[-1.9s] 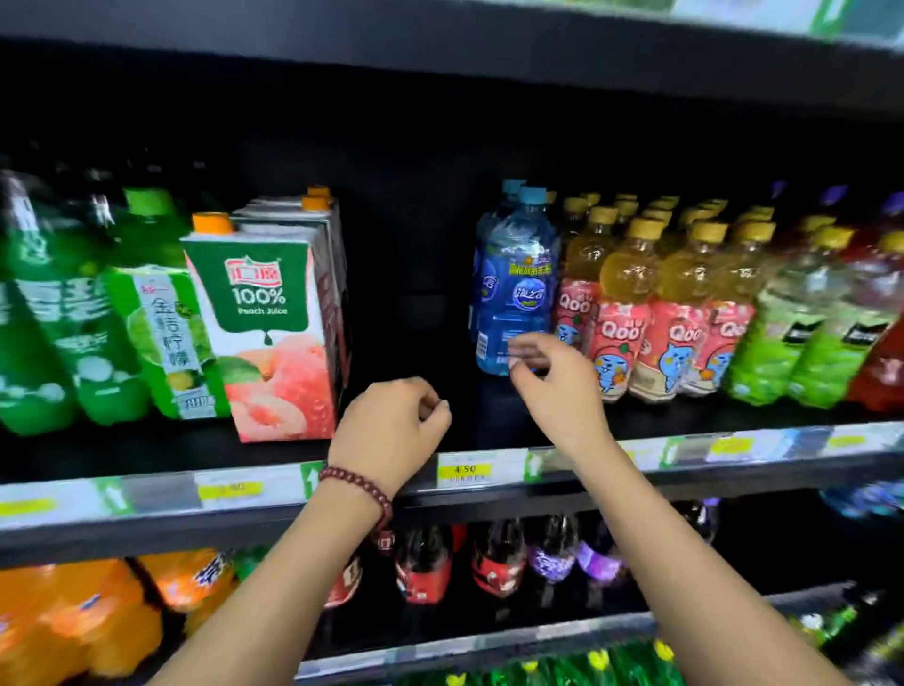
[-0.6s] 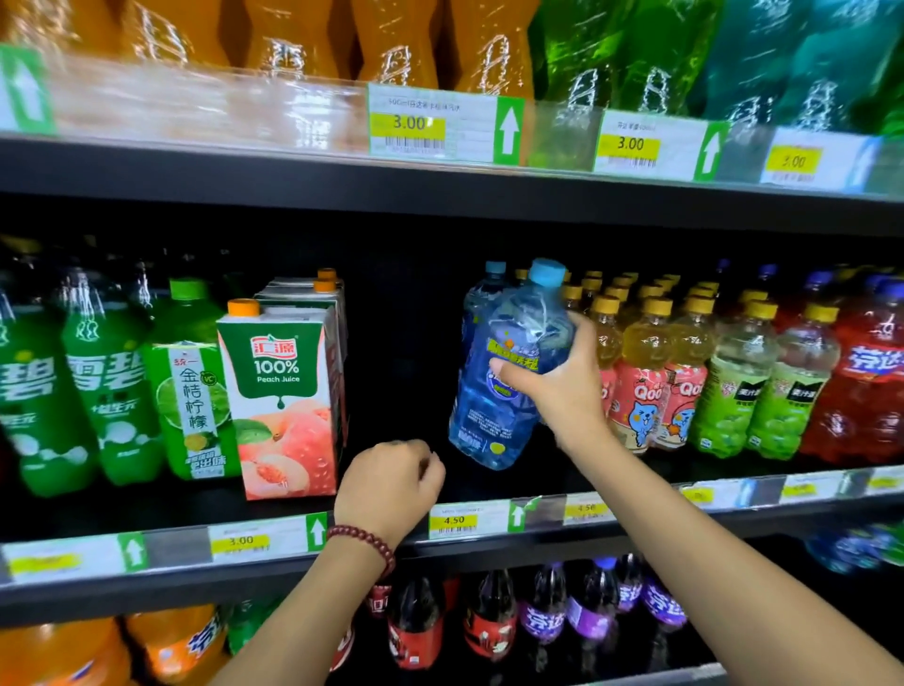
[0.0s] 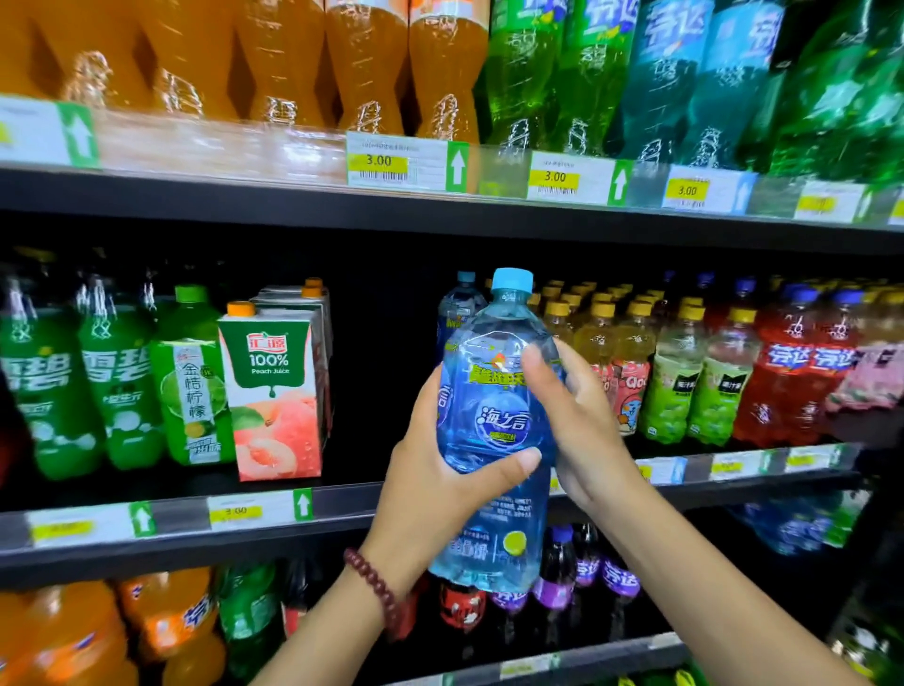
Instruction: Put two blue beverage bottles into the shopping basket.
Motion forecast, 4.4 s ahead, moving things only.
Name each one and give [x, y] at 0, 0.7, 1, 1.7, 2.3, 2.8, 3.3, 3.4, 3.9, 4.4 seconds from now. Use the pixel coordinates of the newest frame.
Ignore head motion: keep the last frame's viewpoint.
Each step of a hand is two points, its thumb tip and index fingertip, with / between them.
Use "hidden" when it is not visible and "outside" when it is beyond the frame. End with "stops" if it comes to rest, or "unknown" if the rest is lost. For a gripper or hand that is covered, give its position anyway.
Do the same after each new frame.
blue beverage bottle: [494, 431] [489, 448] [474, 427] [175, 470] hidden outside hidden hidden outside outside
left hand: [541, 464]/[483, 364] [547, 524]/[480, 404] [501, 483]/[455, 397] outside unknown
right hand: [517, 354]/[505, 338] [536, 356]/[500, 341] [524, 430]/[460, 424] [142, 504]/[144, 481] unknown

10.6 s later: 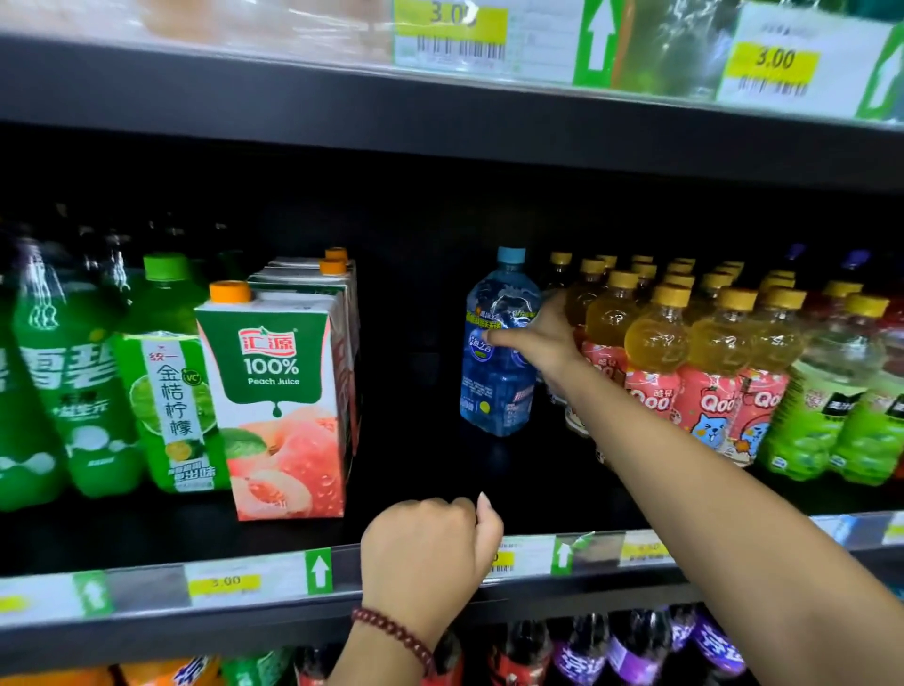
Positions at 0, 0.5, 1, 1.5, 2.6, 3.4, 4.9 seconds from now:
blue beverage bottle: [500, 344] [575, 393] [779, 606] outside [482, 642] hidden hidden
left hand: [480, 498]/[448, 553] [481, 511]/[448, 565] outside/[680, 508] outside/[616, 672] [542, 650]/[466, 495] unknown
right hand: [484, 339]/[531, 304] [572, 402]/[640, 337] [740, 558]/[763, 413] outside/[719, 581] outside/[454, 627] unknown

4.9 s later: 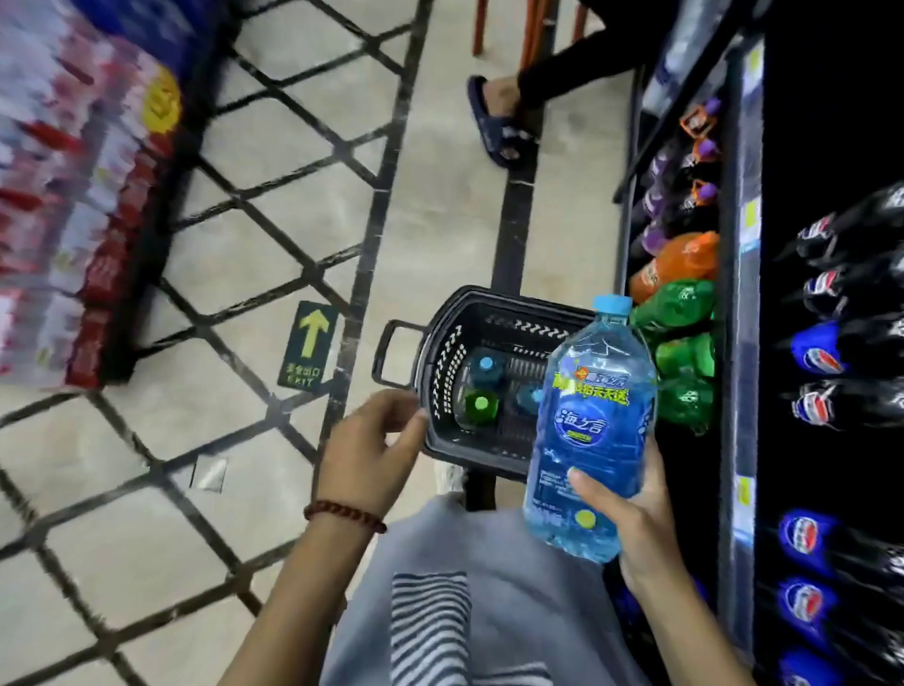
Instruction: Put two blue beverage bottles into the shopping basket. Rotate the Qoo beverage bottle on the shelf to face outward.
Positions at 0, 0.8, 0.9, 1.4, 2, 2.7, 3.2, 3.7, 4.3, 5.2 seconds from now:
blue beverage bottle: [592, 431] [594, 346] [585, 352] [565, 357] [552, 359] [567, 385] [570, 373] hidden hidden hidden
left hand: [430, 402]/[431, 401] [538, 420]/[527, 422] [540, 436]/[524, 438] [542, 476]/[537, 455] [542, 469]/[543, 453] [540, 470]/[538, 460] [531, 412]/[530, 399] [670, 396]/[678, 373] outside outside
right hand: [562, 478]/[598, 421] [563, 376]/[598, 357] [558, 379]/[590, 361] [548, 381]/[578, 358] [540, 381]/[565, 363] [554, 402]/[569, 392] [575, 402]/[584, 389] [705, 452]/[732, 426] outside outside

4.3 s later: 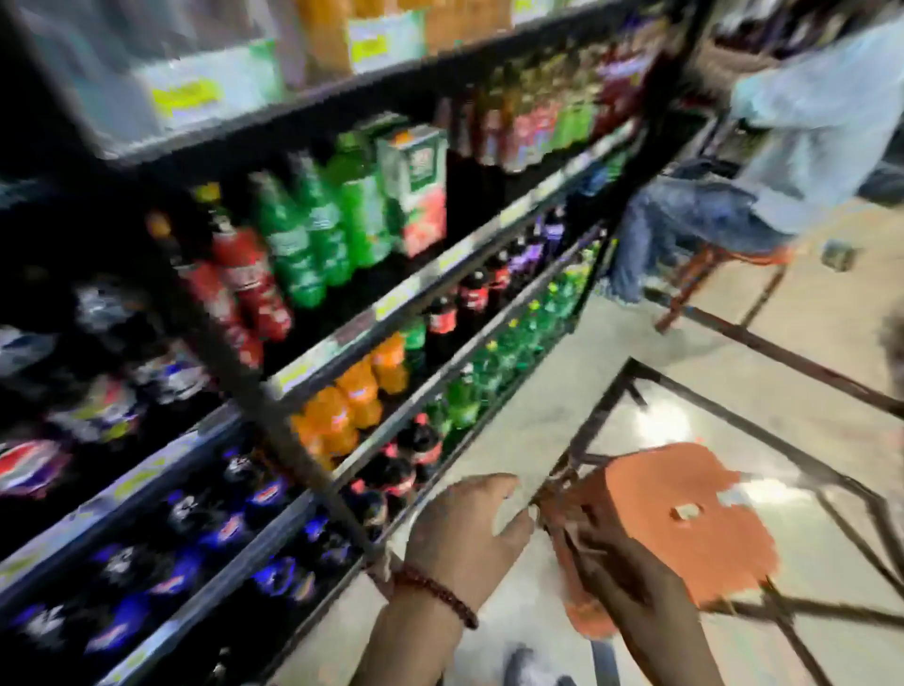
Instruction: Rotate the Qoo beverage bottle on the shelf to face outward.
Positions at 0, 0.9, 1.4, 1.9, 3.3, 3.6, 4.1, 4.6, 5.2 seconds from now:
Qoo bottle with pink label and yellow cap: [490, 124] [490, 124] [490, 124] [490, 124] [500, 133] [513, 131] [544, 170] [580, 167] [584, 165]
left hand: [542, 508]/[530, 478] [600, 255]/[598, 249] [634, 185]/[627, 182] [531, 183]/[518, 188] [524, 178]/[517, 200] [528, 160]/[514, 164] [591, 133]/[568, 128] [631, 123]/[595, 121] [629, 115]/[597, 116]
right hand: [575, 578]/[565, 545] [631, 309]/[630, 293] [654, 224]/[652, 214] [546, 168]/[535, 167] [511, 150]/[522, 124] [523, 150]/[532, 123] [577, 195]/[561, 147] [614, 205]/[599, 180] [618, 202]/[597, 173]

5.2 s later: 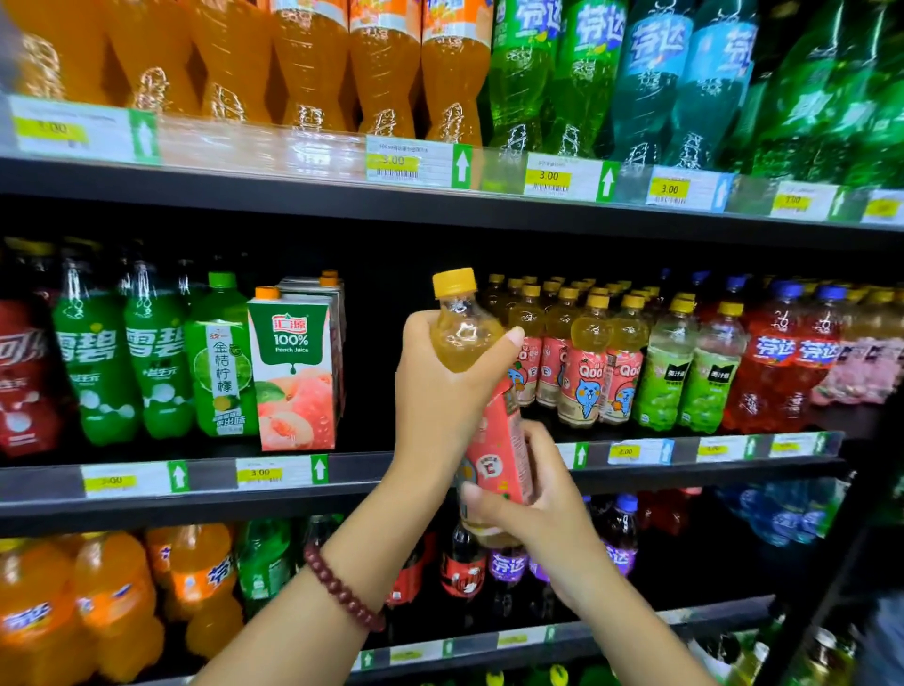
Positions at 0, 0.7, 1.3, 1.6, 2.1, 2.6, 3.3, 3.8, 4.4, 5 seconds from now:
Qoo bottle with pink label and yellow cap: [483, 410] [454, 413] [452, 370] [434, 347] [391, 369] [372, 363] stops
Qoo bottle with pink label and yellow cap: [524, 347] [524, 347] [524, 347] [524, 347] [524, 347] [524, 347] [524, 347] [518, 344] [503, 349] [484, 369]
left hand: [526, 332]/[475, 323] [480, 337]/[446, 330] [395, 357]/[400, 378] [362, 420]/[347, 439] [363, 426]/[351, 442] [362, 425]/[349, 442] [454, 414]/[435, 426] stops
right hand: [459, 500]/[481, 429] [433, 499]/[464, 414] [416, 428]/[445, 382] [401, 396]/[433, 357] [370, 419]/[394, 376] [364, 417]/[375, 391] [513, 375]/[536, 347] [501, 356]/[535, 340] [486, 362]/[515, 345] [471, 419]/[480, 382]

